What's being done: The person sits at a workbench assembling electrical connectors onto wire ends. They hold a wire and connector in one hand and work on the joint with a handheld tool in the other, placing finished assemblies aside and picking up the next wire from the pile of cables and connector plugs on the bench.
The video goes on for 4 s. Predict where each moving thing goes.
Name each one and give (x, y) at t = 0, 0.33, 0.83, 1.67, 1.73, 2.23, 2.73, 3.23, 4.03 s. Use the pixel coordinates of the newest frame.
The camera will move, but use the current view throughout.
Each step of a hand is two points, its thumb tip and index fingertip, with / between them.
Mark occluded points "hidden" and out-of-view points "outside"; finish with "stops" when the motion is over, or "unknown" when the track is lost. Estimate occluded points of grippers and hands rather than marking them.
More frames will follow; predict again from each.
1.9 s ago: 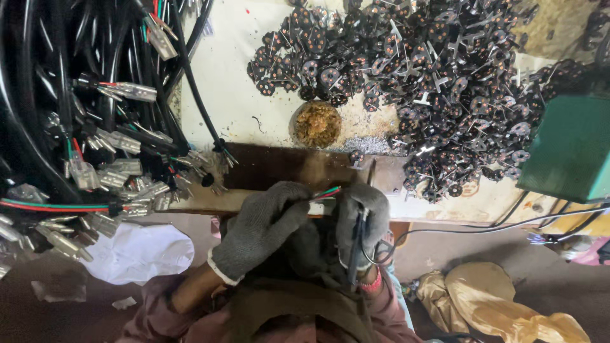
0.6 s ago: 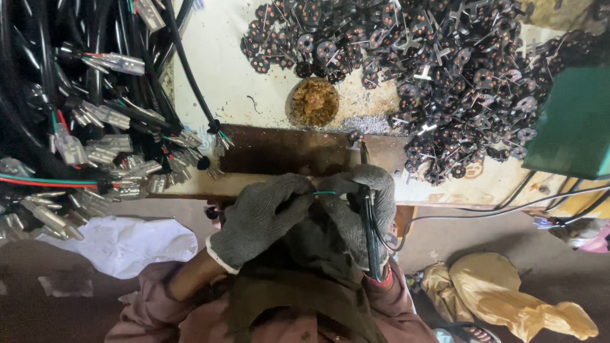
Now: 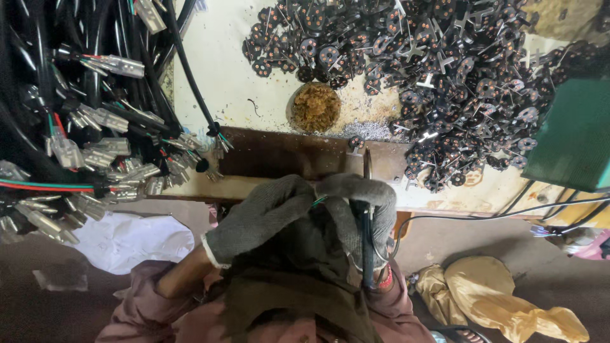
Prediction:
soldering iron with blue handle: (367, 215) (369, 210) (387, 194) (366, 207) (373, 225) (353, 221) (351, 221) (357, 218) (359, 214)
black cable with red and green wires: (284, 212) (285, 208) (253, 163) (271, 183) (270, 182) (264, 188) stops
round black contact disc: (356, 144) (356, 144) (356, 144) (321, 154) stops
left hand: (306, 203)/(307, 199) (311, 207)/(313, 193) (290, 146)/(284, 137) (309, 174)/(308, 163) (309, 174)/(309, 164) (311, 178)/(310, 165) (316, 183)/(314, 170) (317, 183)/(312, 171) (318, 185)/(313, 175)
right hand: (343, 206)/(358, 185) (331, 202)/(361, 178) (353, 170)/(382, 169) (340, 185)/(347, 168) (361, 185)/(357, 173) (339, 204)/(344, 199) (333, 205)/(339, 199) (335, 206)/(342, 200) (340, 203)/(347, 196)

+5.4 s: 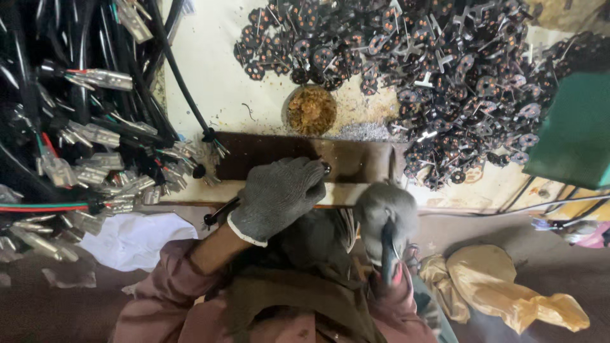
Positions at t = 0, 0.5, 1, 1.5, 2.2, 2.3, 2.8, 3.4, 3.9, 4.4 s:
soldering iron with blue handle: (390, 221) (352, 191) (340, 219) (367, 212) (357, 216) (357, 217) (407, 218) (387, 197) (369, 181) (350, 221)
left hand: (318, 182)/(317, 170) (321, 182)/(311, 177) (319, 168)/(309, 166) (316, 173)/(309, 171) (321, 184)/(312, 170) (321, 183)/(312, 170) (312, 177)/(306, 171) (320, 185)/(312, 179) (323, 189)/(313, 173) (319, 174)/(310, 171)
right hand: (370, 206)/(376, 195) (334, 173)/(348, 167) (316, 208)/(327, 200) (339, 211)/(345, 195) (339, 200)/(346, 186) (337, 202)/(344, 189) (409, 213)/(404, 196) (358, 176)/(370, 165) (338, 170)/(356, 146) (322, 200)/(334, 191)

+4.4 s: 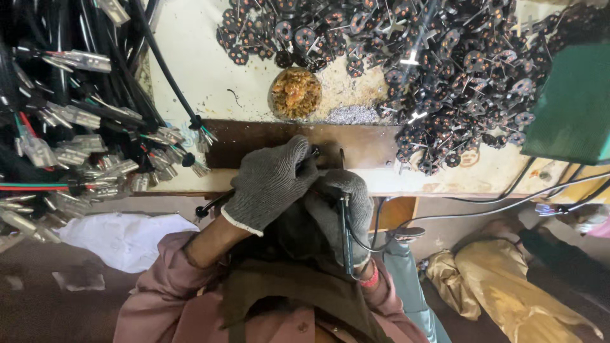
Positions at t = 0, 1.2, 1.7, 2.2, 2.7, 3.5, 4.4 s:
soldering iron with blue handle: (344, 210) (350, 198) (340, 196) (350, 190) (364, 186) (362, 190) (347, 184)
black cable with red and green wires: (255, 185) (268, 187) (264, 178) (268, 176) (273, 181) (252, 177) (268, 185)
round black contact disc: (315, 151) (308, 147) (296, 145) (308, 144) (313, 152) (282, 126) (303, 137)
left hand: (311, 162)/(301, 159) (296, 183)/(301, 169) (289, 177)/(289, 169) (298, 172)/(297, 163) (304, 178)/(304, 166) (285, 163)/(281, 156) (303, 172)/(305, 161)
right hand: (316, 189)/(327, 180) (312, 182)/(317, 176) (301, 183)/(328, 166) (319, 171)/(324, 158) (322, 175)/(347, 155) (332, 166)/(352, 158) (331, 164)/(332, 147)

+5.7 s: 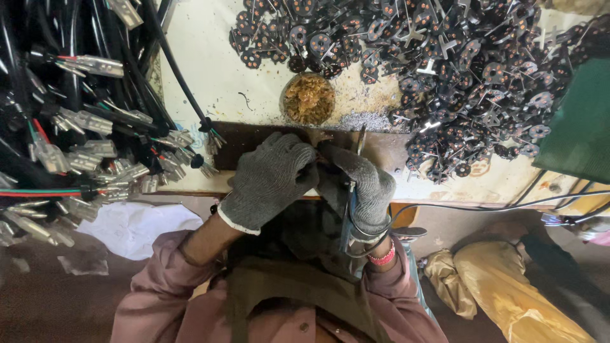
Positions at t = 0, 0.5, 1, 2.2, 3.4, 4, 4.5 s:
soldering iron with blue handle: (352, 191) (354, 214) (348, 215) (352, 218) (351, 214) (349, 211) (370, 194)
black cable with red and green wires: (269, 184) (267, 182) (269, 186) (267, 186) (268, 185) (267, 184) (252, 174)
round black contact disc: (320, 155) (318, 157) hidden hidden hidden hidden (297, 153)
left hand: (311, 167)/(307, 157) (314, 173)/(306, 159) (318, 178)/(311, 161) (316, 174)/(308, 165) (315, 173)/(307, 166) (315, 180)/(309, 162) (291, 161)/(287, 159)
right hand: (324, 168)/(333, 153) (334, 199)/(339, 193) (331, 198)/(339, 191) (331, 206)/(337, 198) (332, 207)/(338, 193) (328, 199)/(338, 189) (363, 184)/(362, 170)

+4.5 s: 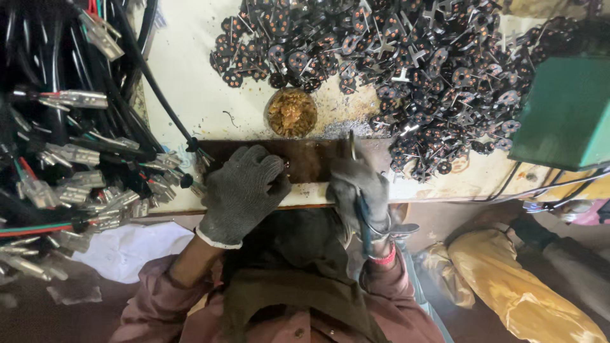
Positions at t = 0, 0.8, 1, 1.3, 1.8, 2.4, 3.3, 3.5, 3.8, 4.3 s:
soldering iron with blue handle: (359, 198) (355, 210) (370, 201) (337, 210) (363, 206) (372, 205) (386, 205) (391, 205) (391, 206) (342, 208)
black cable with red and green wires: (243, 189) (244, 197) (242, 196) (244, 196) (259, 201) (250, 208) hidden hidden hidden hidden
round black contact disc: (285, 165) (288, 165) (287, 164) (287, 164) (292, 177) (299, 190) hidden hidden hidden hidden
round black contact disc: hidden hidden hidden (339, 164) (334, 153) (334, 153) (343, 157) (345, 160) (338, 163) (327, 169)
left hand: (280, 173)/(276, 172) (285, 172)/(278, 171) (283, 175)/(278, 172) (282, 172)/(279, 169) (304, 186)/(299, 178) (269, 203)/(268, 190) (326, 168)/(331, 154) (335, 174)/(336, 160) (331, 166)/(328, 151) (315, 178)/(318, 162)
right hand: (352, 189)/(350, 176) (343, 185)/(345, 179) (350, 179)/(355, 174) (341, 194)/(332, 178) (346, 200)/(355, 190) (352, 179)/(367, 167) (371, 188)/(373, 179) (378, 191)/(378, 180) (376, 193)/(370, 184) (320, 200)/(332, 199)

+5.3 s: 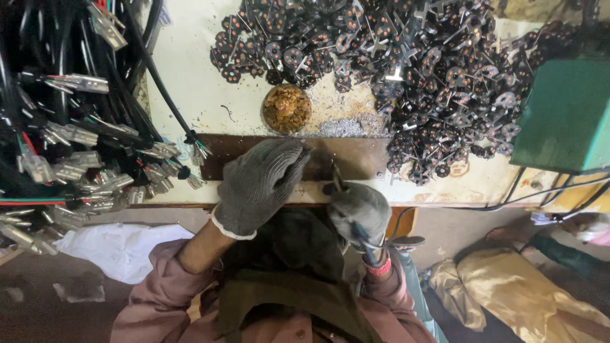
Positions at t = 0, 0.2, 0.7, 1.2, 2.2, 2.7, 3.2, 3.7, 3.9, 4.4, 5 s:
soldering iron with blue handle: (353, 215) (385, 214) (391, 210) (370, 209) (367, 199) (369, 193) (337, 200) (333, 202) (349, 194) (364, 210) (356, 215)
round black contact disc: (329, 169) (330, 169) (311, 163) (294, 158) stops
black cable with red and green wires: (156, 80) (156, 80) (156, 80) (156, 80) (148, 88) (258, 207) (236, 187) (239, 214) (261, 212) (274, 211) (262, 212)
left hand: (303, 163)/(302, 149) (321, 179)/(317, 168) (319, 170)/(315, 154) (285, 174)/(282, 151) (194, 111)/(144, 76) (256, 219)/(257, 190) (266, 189)/(271, 179) (272, 204)/(270, 189) (289, 205)/(285, 191) (303, 202)/(303, 185) (291, 194)/(296, 190)
right hand: (333, 205)/(331, 201) (365, 200)/(362, 190) (371, 199)/(372, 192) (352, 193)/(351, 184) (345, 179)/(346, 170) (341, 180)/(350, 174) (299, 186)/(311, 173) (290, 194)/(314, 170) (306, 197)/(322, 174) (313, 196)/(339, 182) (313, 201)/(331, 183)

